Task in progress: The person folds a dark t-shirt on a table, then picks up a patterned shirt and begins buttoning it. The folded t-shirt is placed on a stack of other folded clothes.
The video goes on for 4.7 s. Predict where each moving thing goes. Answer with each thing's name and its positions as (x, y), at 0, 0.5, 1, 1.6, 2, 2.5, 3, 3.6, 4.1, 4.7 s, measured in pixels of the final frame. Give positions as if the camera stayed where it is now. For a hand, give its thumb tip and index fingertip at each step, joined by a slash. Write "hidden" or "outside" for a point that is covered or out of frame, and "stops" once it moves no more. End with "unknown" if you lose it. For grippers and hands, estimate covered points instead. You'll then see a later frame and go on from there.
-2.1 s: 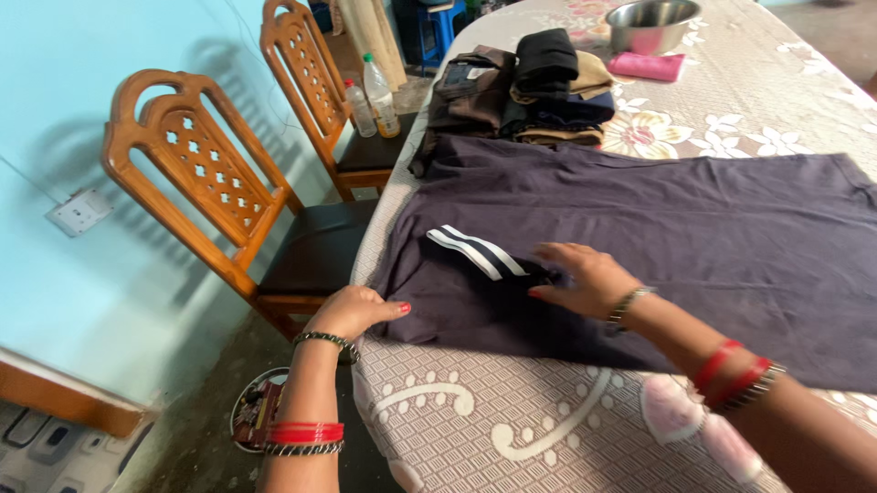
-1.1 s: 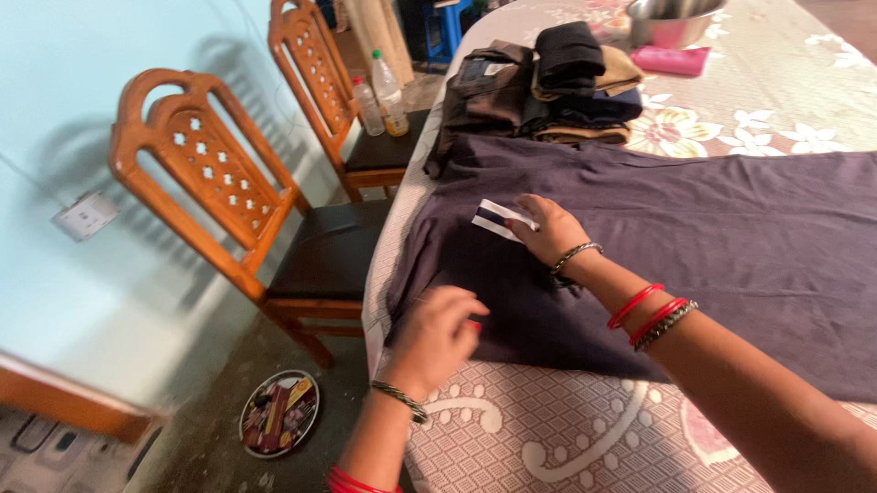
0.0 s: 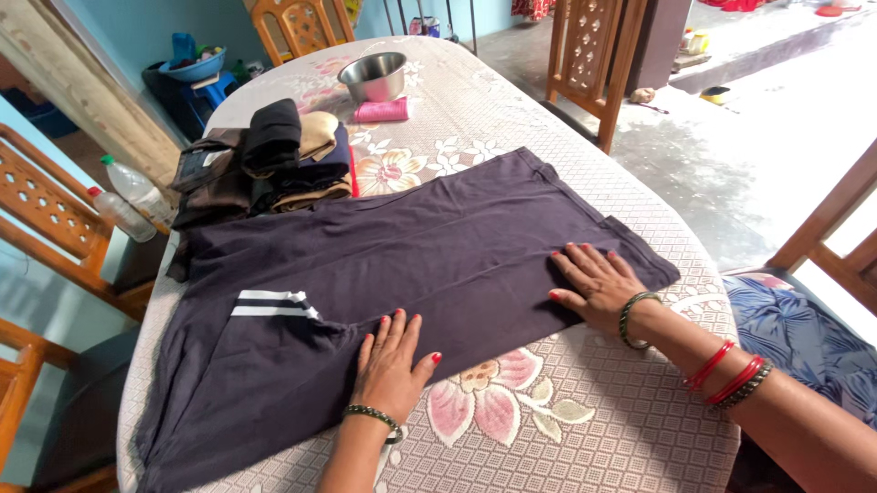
dark t-shirt with white-striped cuffs: (411, 281) (405, 277) (424, 262) (386, 267) (376, 277) (388, 277) (392, 277) (412, 273) (408, 283) (413, 291)
left hand: (437, 353)/(415, 315) (417, 357)/(389, 314) (306, 383)/(265, 353) (268, 380)/(234, 364) (206, 370)/(183, 364) (216, 374)/(221, 380) (273, 362)/(260, 350) (284, 365)/(261, 345) (279, 370)/(259, 349) (340, 419)/(347, 387)
right hand: (554, 295)/(555, 254) (591, 271)/(596, 232) (373, 293)/(383, 265) (278, 305)/(282, 284) (286, 378)/(261, 363) (314, 360)/(290, 352) (318, 357)/(292, 341) (328, 413)/(314, 348) (537, 294)/(528, 256) (616, 302)/(598, 279)

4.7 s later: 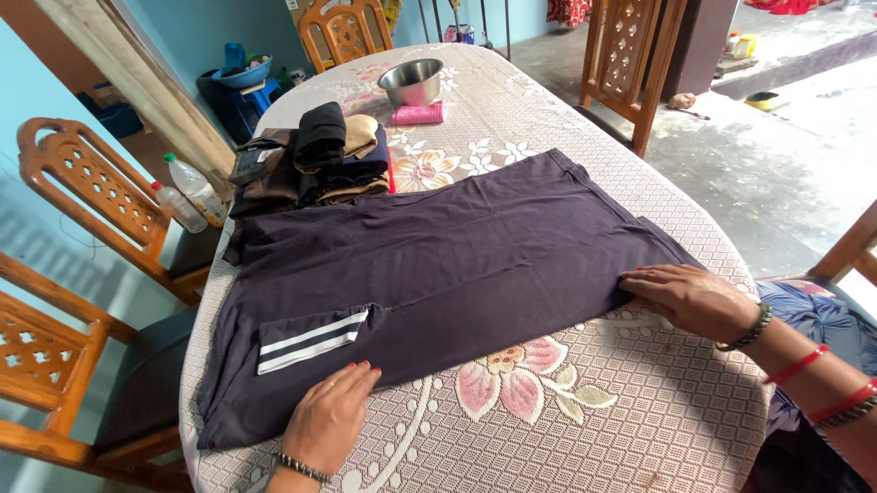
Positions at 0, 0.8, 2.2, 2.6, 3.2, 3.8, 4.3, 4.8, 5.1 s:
dark t-shirt with white-striped cuffs: (438, 281) (425, 266) (490, 317) (493, 307) (498, 306) (498, 302) (504, 335) (509, 359) (499, 354)
left hand: (364, 397)/(372, 368) (208, 378)/(229, 351) (468, 303)/(460, 270) (427, 256)/(421, 226) (379, 239)/(382, 231) (336, 258)/(332, 246) (270, 341)/(286, 300) (281, 401)/(278, 386) (296, 461)/(302, 439)
right hand: (642, 301)/(624, 277) (686, 185)/(653, 179) (535, 268)/(518, 241) (571, 191)/(567, 169) (580, 190)/(580, 178) (610, 175)/(601, 169) (667, 216)/(649, 212) (695, 237)/(679, 234) (690, 259)/(676, 258)

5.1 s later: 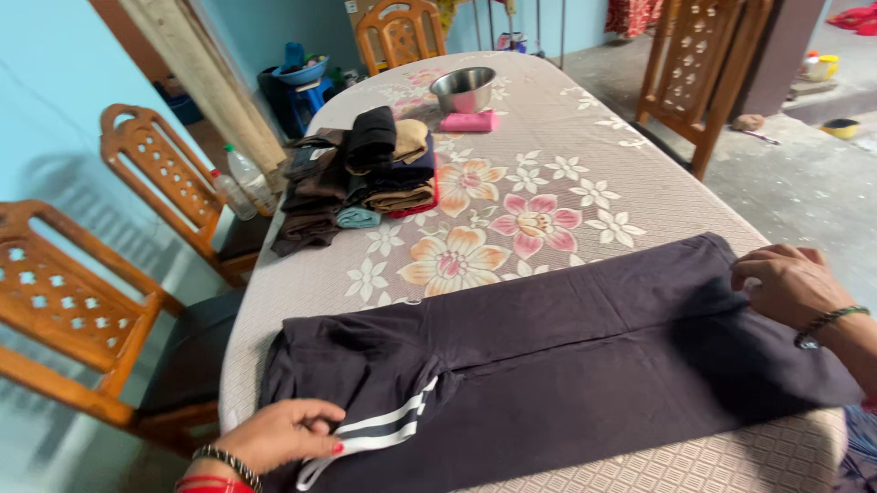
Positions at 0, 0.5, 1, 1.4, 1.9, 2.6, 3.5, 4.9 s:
dark t-shirt with white-striped cuffs: (541, 367) (523, 370) (519, 367) (515, 366) (502, 360) (501, 362) (511, 356) (521, 373)
left hand: (337, 443)/(343, 424) (311, 331)/(299, 340) (297, 331)/(291, 355) (286, 322)/(279, 322) (311, 448)/(302, 430) (334, 440)/(334, 425) (325, 340)/(314, 331) (500, 323)/(482, 293)
right hand: (757, 292)/(740, 290) (509, 321)/(489, 312) (466, 340)/(438, 319) (464, 340)/(439, 320) (428, 432)/(400, 399) (432, 381)/(417, 367) (414, 324)/(418, 317) (537, 307)/(561, 270)

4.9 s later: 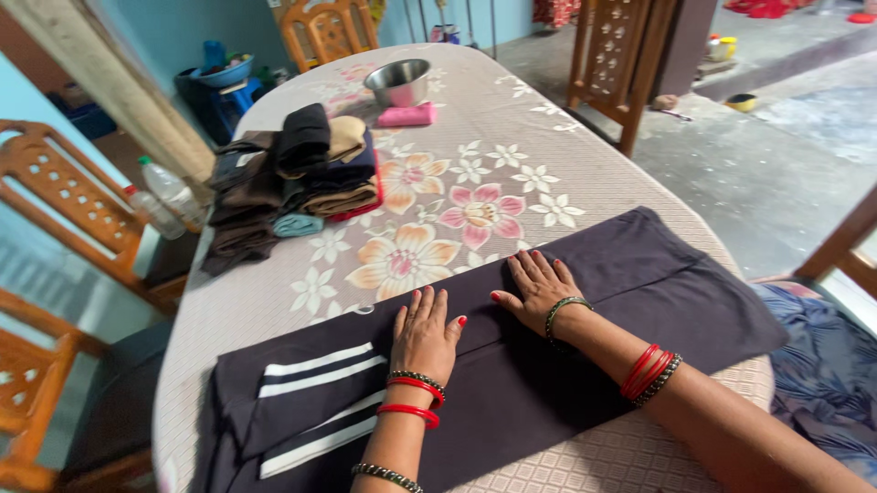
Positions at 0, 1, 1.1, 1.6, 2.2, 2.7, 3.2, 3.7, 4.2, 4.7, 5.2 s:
dark t-shirt with white-striped cuffs: (486, 363) (494, 341) (496, 343) (497, 339) (503, 345) (502, 353) (488, 360) (494, 361) (498, 354) (503, 350) (501, 341)
left hand: (461, 316)/(439, 289) (495, 310)/(473, 284) (494, 311)/(474, 285) (495, 312)/(482, 288) (498, 313)/(485, 288) (503, 317)/(484, 287) (509, 343)/(485, 306) (500, 345)/(483, 317) (504, 343)/(482, 307) (500, 313)/(473, 283) (492, 309)/(469, 279)
right hand: (495, 296)/(514, 257) (636, 264)/(660, 232) (649, 258)/(680, 224) (635, 264)/(652, 220) (565, 375)/(549, 324) (609, 296)/(623, 251) (539, 320)/(533, 279) (541, 307)/(530, 277) (535, 299)/(534, 263) (510, 285)/(509, 252) (529, 268)/(536, 238)

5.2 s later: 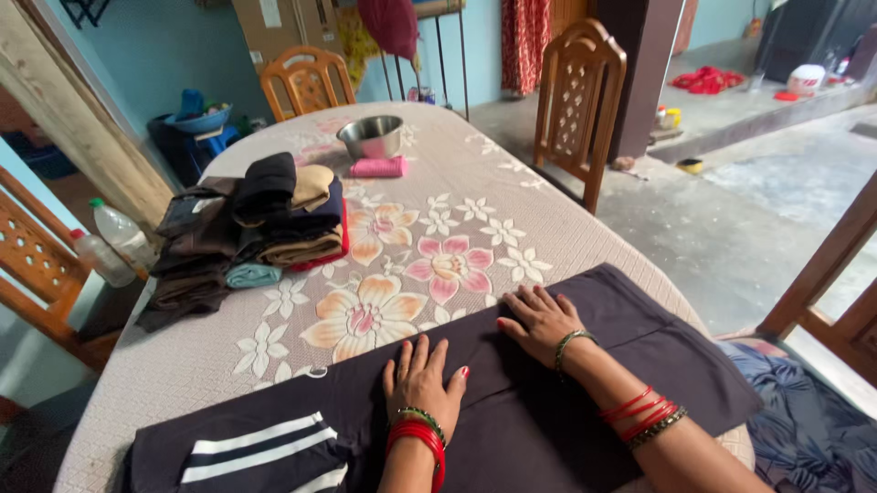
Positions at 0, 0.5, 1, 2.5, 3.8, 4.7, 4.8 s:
right hand: (501, 324)/(508, 293) (545, 293)/(567, 269) (497, 329)/(505, 292) (631, 352)/(658, 312) (655, 314)/(674, 303) (643, 314)/(641, 293) (638, 317)/(635, 295)

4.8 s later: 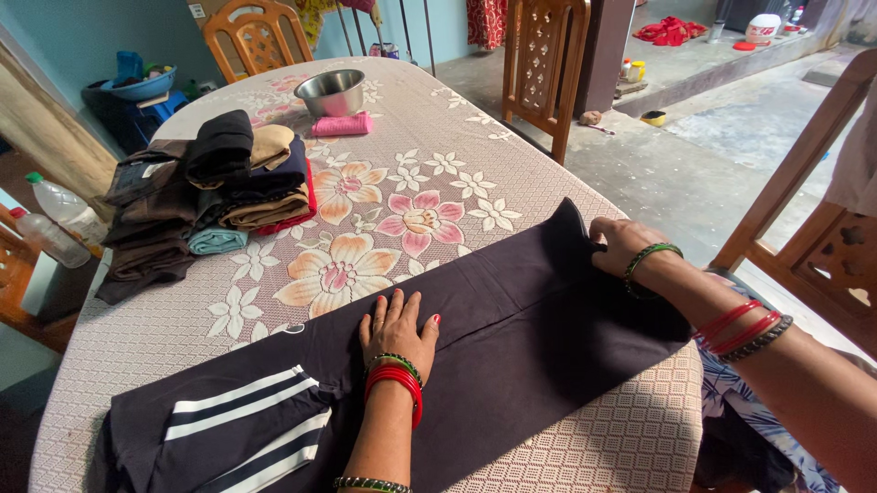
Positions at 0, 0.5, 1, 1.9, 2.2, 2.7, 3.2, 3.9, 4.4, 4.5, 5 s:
dark t-shirt with white-striped cuffs: (441, 356) (436, 361) (426, 368) (429, 367) (429, 367) (429, 369) (427, 373) (404, 370) (401, 371) stops
left hand: (436, 317)/(414, 293) (436, 317)/(414, 292) (435, 316)/(414, 292) (437, 315)/(415, 291) (436, 316)/(414, 291) (437, 315)/(416, 291) (434, 316)/(414, 293) (482, 336)/(485, 315) (484, 335)/(486, 312) (484, 335)/(486, 311) (484, 337)/(481, 317)
right hand: (598, 259)/(595, 240) (560, 277)/(553, 259) (518, 300)/(521, 286) (518, 320)/(517, 272) (489, 298)/(492, 256) (492, 295)/(501, 255) (544, 380)/(551, 314) (492, 313)/(488, 272) (559, 279)/(570, 260) (558, 284)/(571, 266) (486, 307)/(487, 265)

